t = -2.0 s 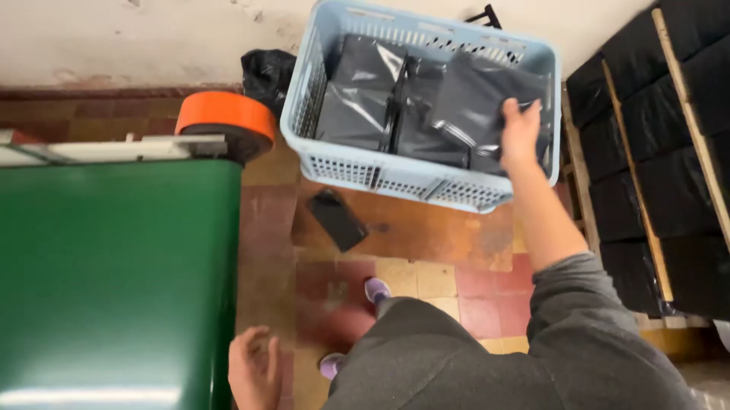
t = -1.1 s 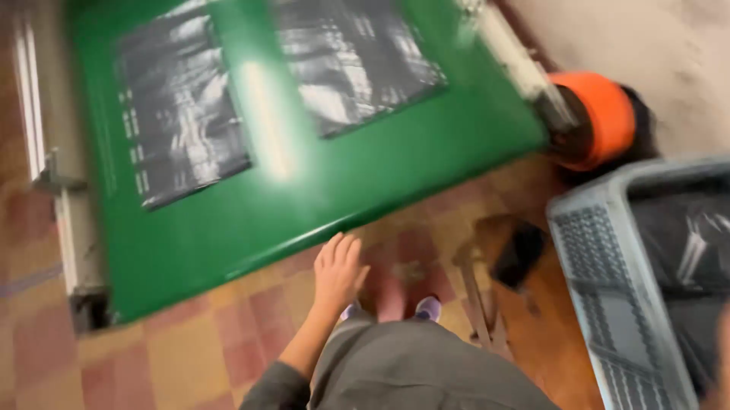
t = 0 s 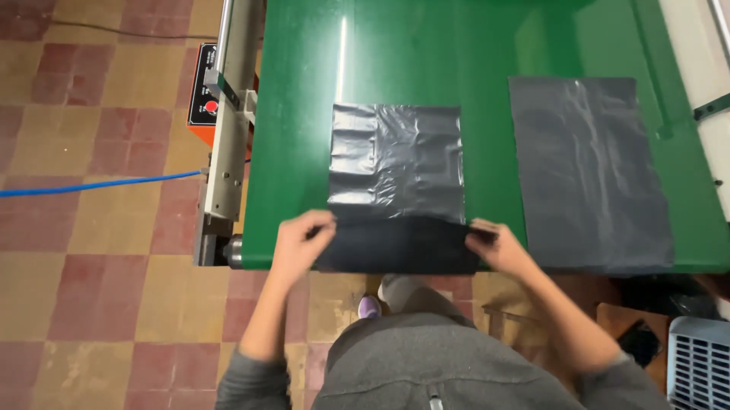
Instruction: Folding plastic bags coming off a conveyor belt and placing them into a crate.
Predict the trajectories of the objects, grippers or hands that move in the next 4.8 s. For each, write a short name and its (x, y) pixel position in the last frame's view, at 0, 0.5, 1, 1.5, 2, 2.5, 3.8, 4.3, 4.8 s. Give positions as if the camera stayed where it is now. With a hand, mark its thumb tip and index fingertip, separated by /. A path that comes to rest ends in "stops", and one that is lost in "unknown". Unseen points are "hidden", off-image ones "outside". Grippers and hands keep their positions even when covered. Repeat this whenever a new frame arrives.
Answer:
black plastic bag: (397, 191) (410, 181) (422, 166) (431, 175) (444, 188) (453, 197) (459, 172) stops
black plastic bag: (589, 173) (589, 173) (589, 173) (589, 173) (589, 173) (589, 173) (548, 150) (511, 146) (521, 141)
left hand: (330, 228)/(329, 221) (355, 134)/(350, 131) (376, 136)/(365, 127) (344, 157)/(356, 158) (377, 231)/(373, 229) (411, 171)/(399, 184) (523, 168)/(520, 163) (466, 125)/(460, 129) (506, 120)/(500, 128)
right hand: (466, 241)/(466, 236) (451, 135)/(456, 116) (442, 143)/(443, 132) (470, 207)/(469, 201) (429, 236)/(423, 215) (441, 225)/(437, 218) (594, 231)/(606, 208) (546, 95)/(544, 86) (544, 88)/(540, 83)

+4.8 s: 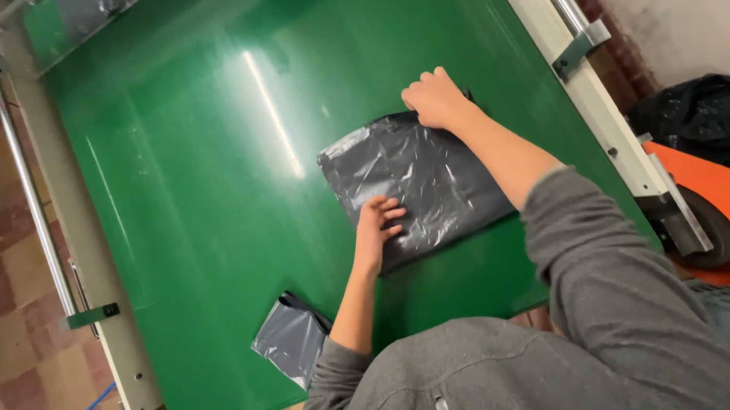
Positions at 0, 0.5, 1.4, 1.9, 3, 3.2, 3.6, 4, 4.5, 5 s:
black plastic bag: (416, 188) (429, 186) (489, 188) (543, 195) (353, 272) (337, 303) (485, 342) outside outside outside
left hand: (369, 203)/(378, 195) (343, 218)/(352, 204) (451, 188)/(438, 202) (471, 239)/(469, 230) (316, 284)/(301, 276) (326, 308)/(319, 297) outside (498, 324)/(500, 304) (527, 336)/(533, 317) (507, 361)/(509, 344)
right hand: (428, 116)/(422, 110) (491, 214)/(482, 208) (515, 227)/(506, 223) (532, 241)/(538, 234) (351, 316)/(380, 280) (346, 341)/(374, 299) (550, 392)/(572, 378) outside outside outside

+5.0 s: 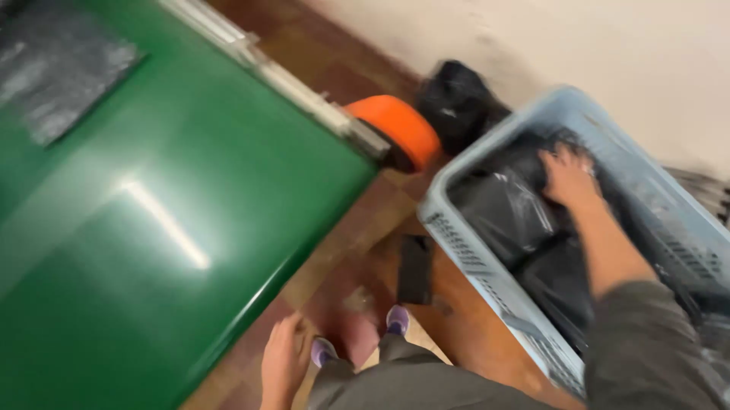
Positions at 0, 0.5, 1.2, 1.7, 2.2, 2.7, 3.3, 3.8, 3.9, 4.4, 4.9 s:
black plastic bag: hidden outside outside (144, 372) (149, 393) (159, 383) (158, 377) (198, 359) (211, 362) (226, 347) (208, 368)
left hand: (310, 331)/(301, 315) (203, 406)/(161, 401) outside (26, 399)/(26, 397) outside outside/(66, 400) outside outside outside (153, 380)/(148, 394) (261, 334)/(253, 307)
right hand: (544, 190)/(541, 148) (322, 268)/(312, 244) outside (114, 316)/(115, 306) (139, 326)/(130, 314) (130, 361)/(116, 360) (185, 390)/(171, 389) outside outside (236, 375)/(233, 381) (351, 282)/(342, 273)

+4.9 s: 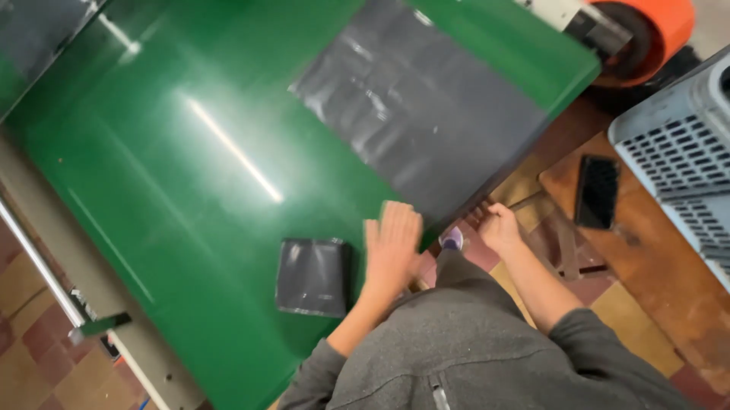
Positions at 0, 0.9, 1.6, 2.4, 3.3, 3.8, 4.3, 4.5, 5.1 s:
black plastic bag: (420, 114) (368, 66) (372, 66) (378, 45) (421, 69) (433, 65) (312, 225) stops
left hand: (409, 245)/(406, 214) (306, 97)/(307, 96) (318, 83)/(302, 83) (366, 114)/(341, 100) (398, 69)/(380, 79) (412, 75)/(400, 73) (292, 221)/(278, 218) (296, 214)/(284, 212) (288, 210)/(280, 207)
right hand: (488, 207)/(475, 196) (394, 1)/outside (361, 13)/outside (440, 38)/(429, 35) (453, 74)/(440, 70) (468, 70)/(466, 57) (338, 207)/(331, 188) (333, 208)/(329, 191) (318, 217)/(308, 183)

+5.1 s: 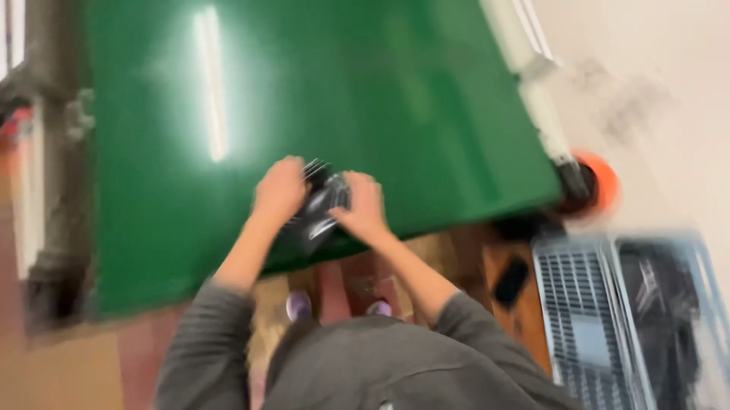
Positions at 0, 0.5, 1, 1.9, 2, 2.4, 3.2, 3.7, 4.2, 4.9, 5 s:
black plastic bag: (319, 207) (525, 253) (685, 295) hidden hidden hidden hidden hidden hidden hidden hidden
black plastic bag: hidden hidden hidden (284, 117) (284, 117) (296, 219) (282, 217) (273, 219) (289, 222) (347, 245) (369, 250)
left hand: (302, 184)/(296, 176) (546, 236)/(564, 221) (474, 255)/(480, 242) (344, 302)/(329, 269) (313, 297)/(295, 263) (258, 303)/(252, 269) (190, 169)/(180, 164) (186, 172)/(179, 170) (182, 197)/(234, 192) (277, 286)/(276, 281) (298, 299)/(294, 294)
right hand: (331, 210)/(346, 172) (525, 245)/(536, 229) (712, 316)/(722, 315) (401, 281)/(409, 245) (364, 283)/(370, 243) (349, 283)/(337, 255) (320, 152)/(323, 143) (311, 166)/(309, 148) (338, 190)/(335, 182) (351, 275)/(338, 257) (333, 295)/(320, 277)

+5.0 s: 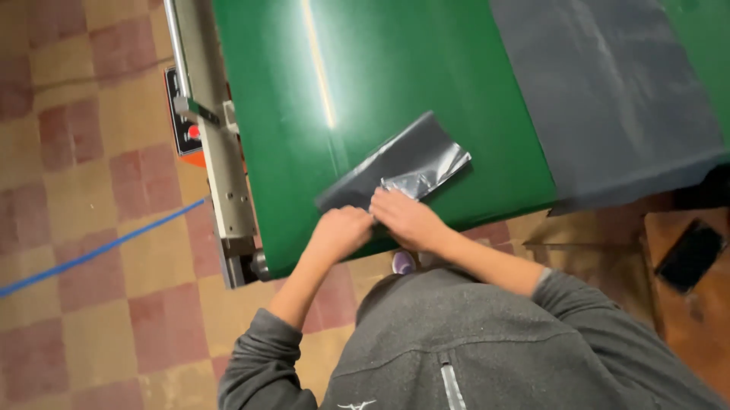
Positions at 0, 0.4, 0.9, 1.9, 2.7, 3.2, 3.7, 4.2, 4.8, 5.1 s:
black plastic bag: (399, 169) (416, 184) (464, 200) (479, 176) (479, 176) (479, 176) (479, 176) (479, 176) hidden hidden
black plastic bag: (610, 97) (610, 97) (610, 97) (559, 102) (552, 106) (561, 124) (603, 117) (620, 116) (457, 178) (441, 181)
left hand: (369, 230)/(364, 225) (371, 164)/(371, 173) (439, 191)/(416, 175) (467, 102)/(466, 99) (448, 126)/(483, 122) (499, 175)/(473, 160) (577, 140)/(566, 155) (586, 106)/(567, 97) (432, 167)/(417, 160) (420, 169)/(402, 159)
right hand: (395, 222)/(378, 206) (424, 203)/(418, 201) (511, 269)/(500, 265) (622, 75)/(628, 49) (568, 59)/(570, 49) (617, 139)/(611, 133) (578, 182)/(565, 168) (627, 134)/(607, 131) (484, 184)/(480, 170) (456, 188)/(458, 178)

